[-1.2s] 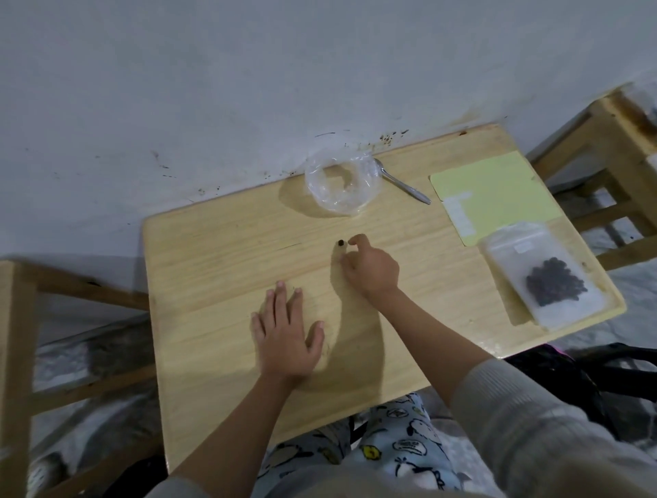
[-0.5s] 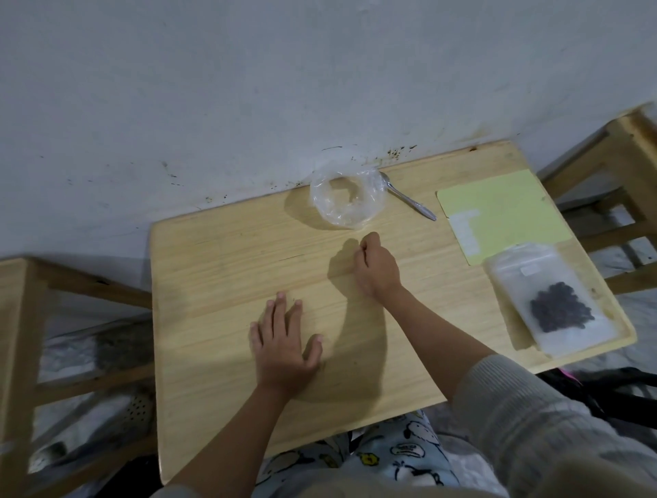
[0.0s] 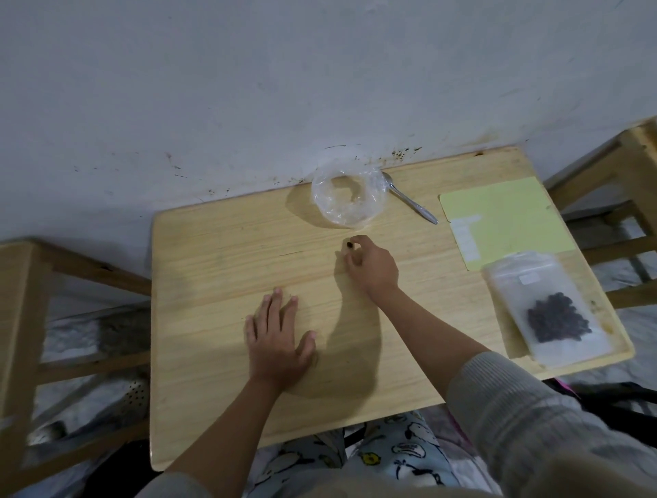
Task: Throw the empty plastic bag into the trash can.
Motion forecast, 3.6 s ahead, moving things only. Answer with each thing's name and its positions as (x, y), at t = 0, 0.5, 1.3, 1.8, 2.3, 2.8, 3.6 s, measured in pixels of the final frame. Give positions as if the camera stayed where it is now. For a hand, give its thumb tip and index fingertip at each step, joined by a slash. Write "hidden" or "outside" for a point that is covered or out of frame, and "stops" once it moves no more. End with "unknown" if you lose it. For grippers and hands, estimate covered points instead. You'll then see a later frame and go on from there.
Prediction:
empty clear plastic bag: (348, 191) (348, 191) (348, 191) (361, 197) (483, 284) outside (641, 449)
left hand: (310, 336)/(293, 305) (310, 334)/(293, 304) (323, 260)/(314, 228) (333, 190)/(331, 167) (459, 282)/(454, 252) outside/(656, 375) (648, 460)/(634, 414)
right hand: (347, 252)/(350, 241) (354, 248)/(358, 254) (378, 269)/(375, 285) (453, 272)/(456, 300) (567, 317)/(554, 350) outside outside

